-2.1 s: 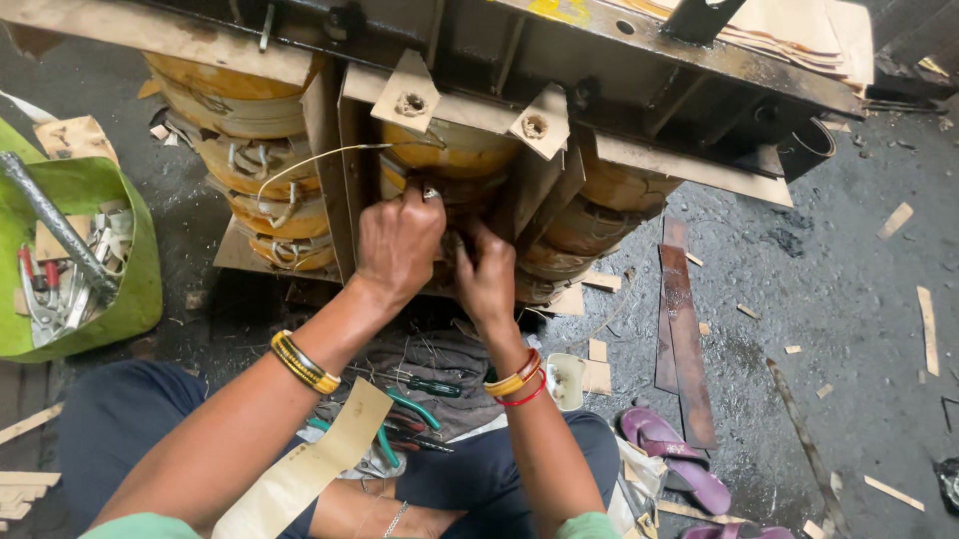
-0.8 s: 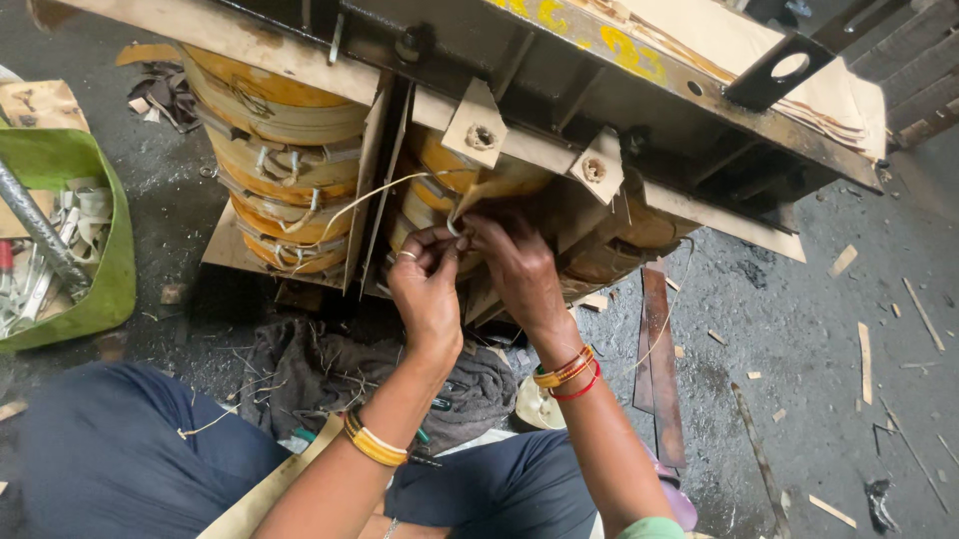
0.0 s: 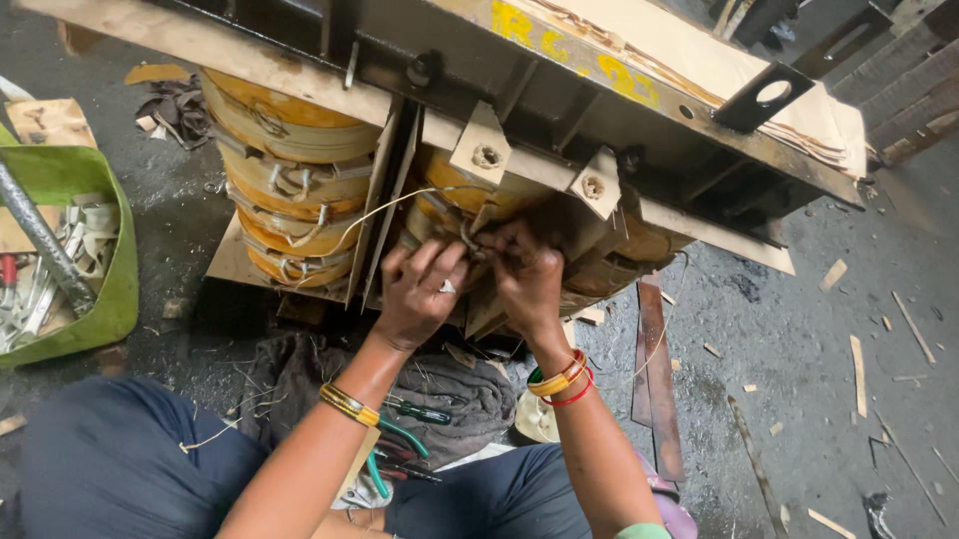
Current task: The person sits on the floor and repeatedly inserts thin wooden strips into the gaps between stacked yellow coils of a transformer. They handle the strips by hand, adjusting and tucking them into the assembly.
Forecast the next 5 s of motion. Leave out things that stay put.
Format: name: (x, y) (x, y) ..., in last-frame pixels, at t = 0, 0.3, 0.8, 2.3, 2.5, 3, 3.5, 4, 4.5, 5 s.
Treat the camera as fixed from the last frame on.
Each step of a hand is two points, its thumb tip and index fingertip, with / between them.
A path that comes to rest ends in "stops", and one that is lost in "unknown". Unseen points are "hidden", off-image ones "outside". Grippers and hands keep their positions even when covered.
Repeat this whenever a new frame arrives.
short brown insulating paper strip: (479, 228) (475, 272) (467, 282) (488, 242) (471, 222) (490, 232) (465, 270) (458, 297) (475, 235) (482, 226)
left hand: (458, 271)/(457, 262) (464, 276)/(450, 255) (468, 285)/(450, 282) (459, 249)/(458, 238) (457, 246)/(457, 239) (459, 253)/(454, 241) (456, 265)/(445, 256) (463, 259)/(458, 270) (457, 248)/(461, 239) (460, 245)/(444, 243)
right hand: (492, 251)/(494, 243) (487, 251)/(491, 243) (487, 248)/(492, 244) (480, 252)/(503, 238) (478, 252)/(501, 236) (474, 266)/(473, 237) (482, 258)/(472, 244) (480, 290)/(476, 259) (481, 262)/(489, 248) (466, 275)/(480, 247)

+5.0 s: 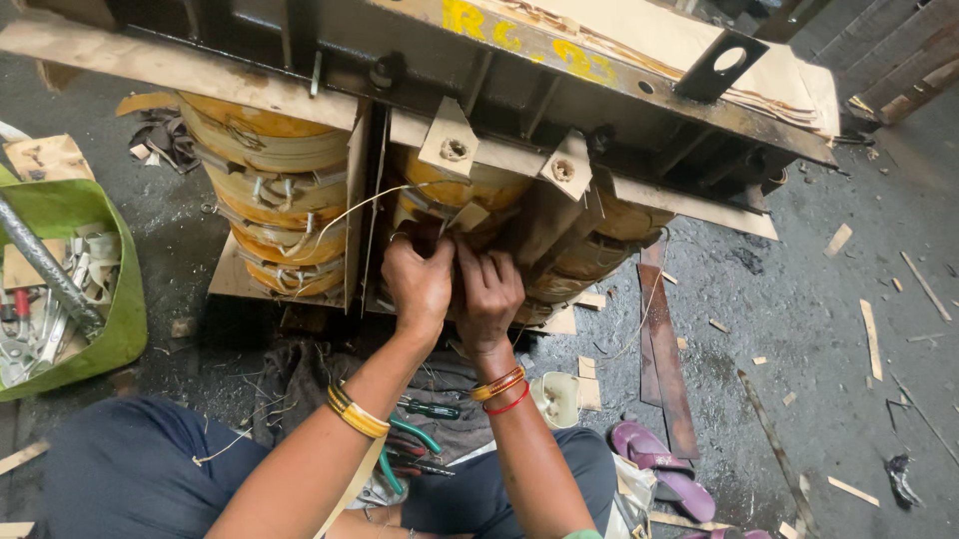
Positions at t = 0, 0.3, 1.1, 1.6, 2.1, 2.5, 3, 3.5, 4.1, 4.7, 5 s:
short brown insulating paper strip: (466, 219) (446, 236) (454, 258) (446, 269) (459, 250) (462, 229) (452, 243) (450, 245) (448, 250) (435, 253) (434, 245)
left hand: (447, 240)/(431, 239) (440, 244)/(441, 232) (453, 265)/(430, 248) (450, 247)/(431, 256) (443, 250)/(444, 238) (445, 242)/(442, 239) (446, 246)/(445, 233) (447, 247)/(445, 239) (439, 246)/(428, 250) (433, 243)/(425, 244) (433, 241)/(423, 242)
right hand: (454, 269)/(464, 239) (453, 256)/(458, 233) (462, 251)/(453, 248) (486, 273)/(466, 237) (462, 260)/(468, 269) (470, 247)/(483, 244) (461, 256)/(465, 233) (458, 246)/(449, 247) (469, 280)/(463, 242) (536, 395)/(559, 395) (539, 403)/(560, 395)

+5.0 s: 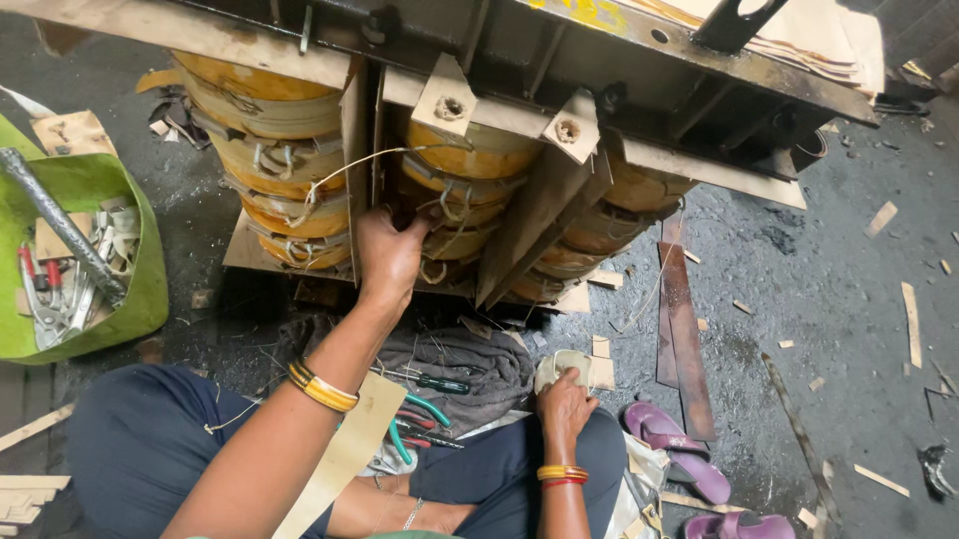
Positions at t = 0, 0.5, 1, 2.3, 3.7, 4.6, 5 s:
short brown insulating paper strip: (435, 219) (452, 228) (447, 222) (481, 205) (459, 216) (464, 211) (458, 224)
left hand: (433, 214)/(424, 215) (437, 218)/(441, 213) (430, 214)/(441, 220) (467, 209)/(469, 195) (447, 211)/(444, 206) (443, 234)/(445, 215) (379, 309)/(395, 294)
right hand: (547, 384)/(569, 378) (524, 345)/(546, 324) (439, 230)/(439, 212) (484, 214)/(479, 188) (479, 232)/(489, 211) (466, 218)/(465, 203) (449, 219)/(465, 213)

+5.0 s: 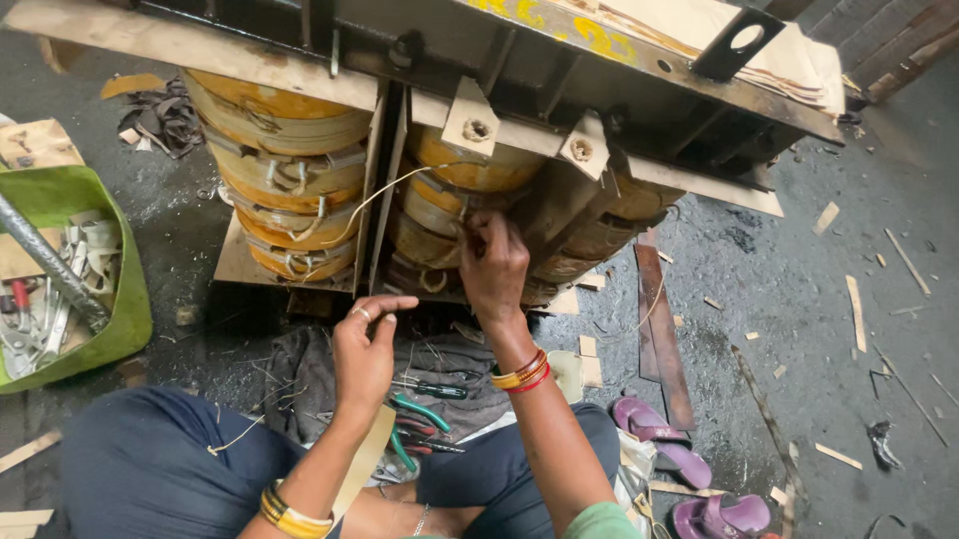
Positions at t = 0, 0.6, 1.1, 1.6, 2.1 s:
short brown insulating paper strip: (465, 232) (509, 214) (509, 214) hidden hidden
long wide tan paper strip: (364, 460) (364, 460) (336, 487) (429, 428) (469, 417)
left hand: (395, 318)/(411, 302) (340, 375)/(346, 363) (384, 409)/(370, 373) (459, 408)/(456, 404) (480, 394)/(478, 406)
right hand: (463, 228)/(479, 223) (475, 303)/(494, 280) (409, 394)/(414, 383) (552, 398)/(548, 392) (583, 418)/(577, 416)

